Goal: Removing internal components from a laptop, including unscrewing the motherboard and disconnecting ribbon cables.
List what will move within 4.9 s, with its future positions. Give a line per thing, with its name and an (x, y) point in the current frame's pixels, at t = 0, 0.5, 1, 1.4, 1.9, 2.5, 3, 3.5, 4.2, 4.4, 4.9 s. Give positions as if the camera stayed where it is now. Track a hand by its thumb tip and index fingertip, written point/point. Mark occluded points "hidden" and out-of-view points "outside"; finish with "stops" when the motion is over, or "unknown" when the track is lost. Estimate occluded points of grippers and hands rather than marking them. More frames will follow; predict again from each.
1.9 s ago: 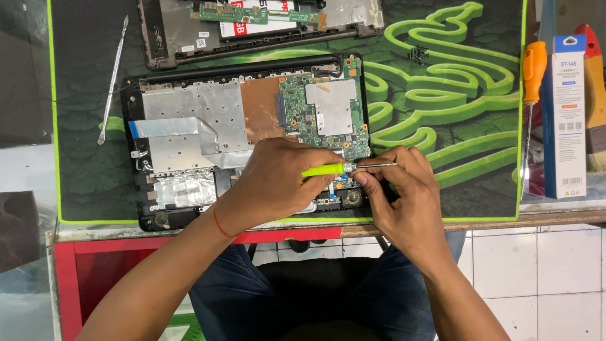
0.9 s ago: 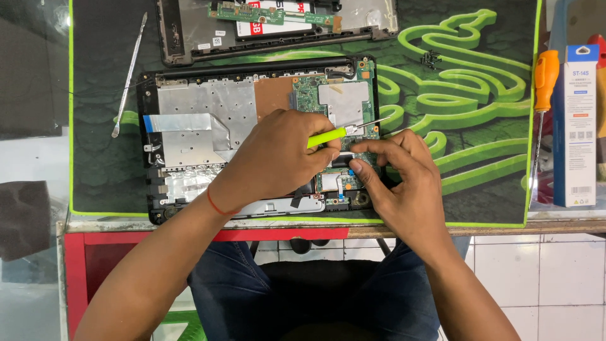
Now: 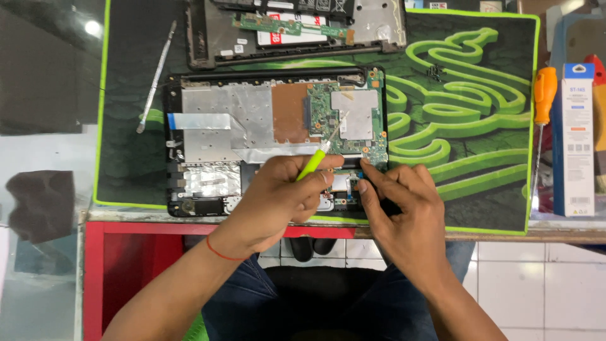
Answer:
green-handled screwdriver: (317, 158) (308, 157) (303, 154) (303, 154) (306, 156) (312, 165) (328, 175) (323, 159) (318, 3) (321, 14) (351, 49)
left hand: (332, 176)/(343, 159) (323, 176)/(343, 162) (318, 177)/(340, 168) (318, 181)/(341, 163) (319, 185)/(342, 166) (328, 181)/(343, 161) (336, 191)/(351, 187) (338, 172)/(349, 178) (325, 45)/(308, 33) (323, 64)/(312, 43) (336, 88)/(337, 63)
right hand: (361, 183)/(362, 159) (357, 197)/(359, 167) (379, 185)/(360, 165) (385, 184)/(367, 160) (379, 189)/(365, 164) (369, 189)/(360, 164) (367, 186)/(352, 174) (367, 145)/(363, 135) (339, 71)/(338, 58) (345, 75)/(343, 62) (350, 84)/(361, 77)

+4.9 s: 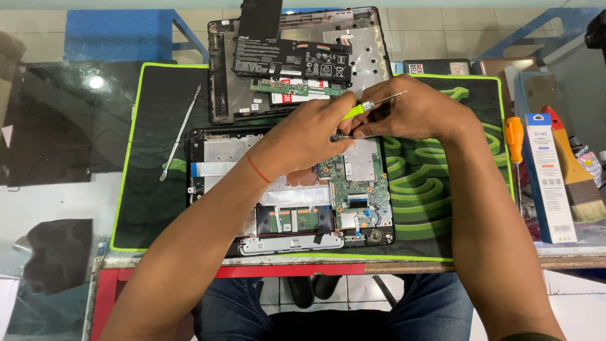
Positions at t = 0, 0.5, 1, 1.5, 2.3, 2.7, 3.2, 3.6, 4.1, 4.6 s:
green-handled screwdriver: (357, 111) (373, 126) (357, 104) (350, 100) (356, 105) (355, 103) (334, 85) (329, 78) (332, 86) (342, 82)
black display cable with taped connector: hidden hidden hidden (352, 136) (351, 136) (350, 135) (358, 105) (348, 100) (339, 126) (354, 133)
left hand: (345, 142)/(346, 123) (349, 139)/(361, 120) (349, 119)/(342, 117) (341, 131)/(335, 119) (337, 127)/(340, 117) (339, 126)/(339, 116) (336, 115)/(319, 111) (332, 103)/(315, 101) (339, 94)/(320, 86) (340, 88)/(335, 74)
right hand: (357, 138)/(365, 132) (370, 137)/(361, 129) (354, 140)/(353, 134) (358, 133)/(351, 136) (367, 132)/(370, 130) (369, 128)/(369, 131) (357, 100)/(363, 107) (354, 94)/(357, 97) (333, 116)/(346, 102) (388, 60)/(375, 68)

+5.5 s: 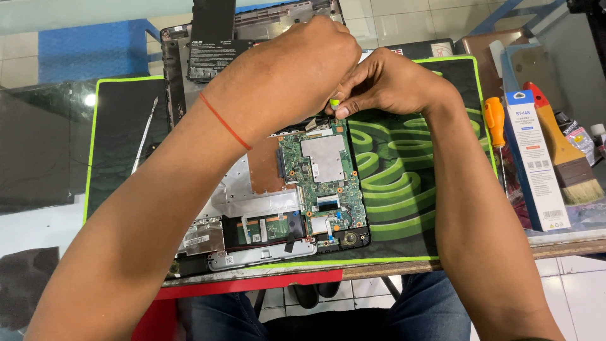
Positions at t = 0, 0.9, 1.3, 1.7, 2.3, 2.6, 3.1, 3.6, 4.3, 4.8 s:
green-handled screwdriver: (334, 100) hidden hidden hidden hidden hidden hidden hidden hidden (330, 78)
left hand: (319, 76)/(325, 85) (343, 89)/(347, 87) (335, 80)/(344, 85) (340, 79)/(362, 74) (339, 69)/(359, 64) (335, 84)/(363, 67) (342, 67)/(361, 55) (353, 66)/(369, 68) (345, 77)/(361, 80) (320, 63)/(311, 73)
right hand: (337, 116)/(331, 112) (338, 123)/(333, 101) (335, 123)/(335, 104) (340, 132)/(335, 112) (341, 133)/(334, 115) (341, 132)/(334, 115) (340, 135)/(334, 118) (337, 135)/(331, 119) (344, 130)/(337, 114) (346, 104)/(341, 107)

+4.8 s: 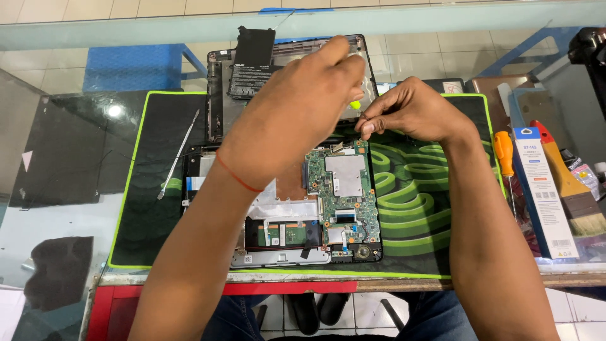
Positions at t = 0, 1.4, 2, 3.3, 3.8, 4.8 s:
green-handled screwdriver: (355, 104) (307, 173) (310, 177) (311, 184) (332, 219) hidden
left hand: (347, 91)/(339, 98) (317, 200)/(310, 155) (319, 200)/(307, 156) (316, 199)/(314, 150) (301, 212)/(326, 229) (390, 221)/(379, 249)
right hand: (364, 128)/(359, 130) (365, 178)/(356, 154) (353, 169)/(349, 151) (353, 155)/(353, 148) stops

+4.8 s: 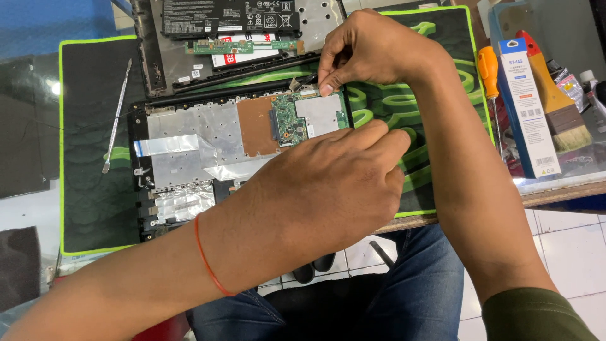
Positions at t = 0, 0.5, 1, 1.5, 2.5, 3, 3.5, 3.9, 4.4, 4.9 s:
green-handled screwdriver: hidden hidden hidden hidden hidden hidden hidden hidden (356, 194) (340, 121)
left hand: (372, 163)/(362, 196) (374, 160)/(364, 198) (349, 155)/(339, 185) (365, 174)/(367, 204) (390, 171)/(402, 173) (391, 168)/(401, 174) (383, 163)/(387, 181) (387, 166)/(386, 179) (370, 183)/(333, 181) (349, 104)/(326, 109)
right hand: (321, 93)/(319, 86) (321, 94)/(320, 85) (321, 92)/(320, 86) (320, 94)/(321, 86) (319, 94)/(321, 86) (319, 92)/(321, 86) (319, 92)/(321, 86) (318, 92)/(320, 85) (322, 91)/(323, 84) (335, 59)/(328, 70)

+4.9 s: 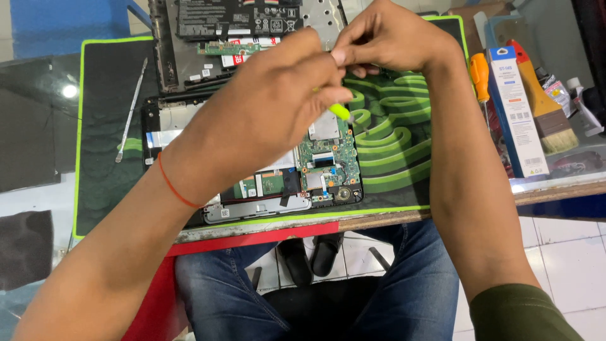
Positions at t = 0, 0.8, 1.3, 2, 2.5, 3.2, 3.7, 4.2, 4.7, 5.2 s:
green-handled screwdriver: (339, 111) (293, 67) (287, 89) (285, 99) (265, 84) (180, 15) (150, 18) (145, 8) (167, 11) outside
green laptop motherboard: (328, 139) (328, 139) (321, 127) (323, 124) (320, 92) (263, 17) (218, 2) outside outside outside
left hand: (347, 94)/(326, 100) (281, 77)/(271, 81) (288, 156)/(284, 90) (294, 142)/(288, 82) (289, 112)/(274, 48) (214, 11)/(211, 11) (179, 13)/(183, 13) (170, 13)/(162, 10) (174, 12)/outside outside
right hand: (336, 60)/(330, 71) (371, 78)/(366, 70) (373, 79)/(372, 77) (347, 81)/(344, 73) (341, 29)/(349, 44) (315, 4)/outside (264, 47)/outside (242, 34)/outside (215, 206)/(250, 177) (192, 211)/(222, 184)

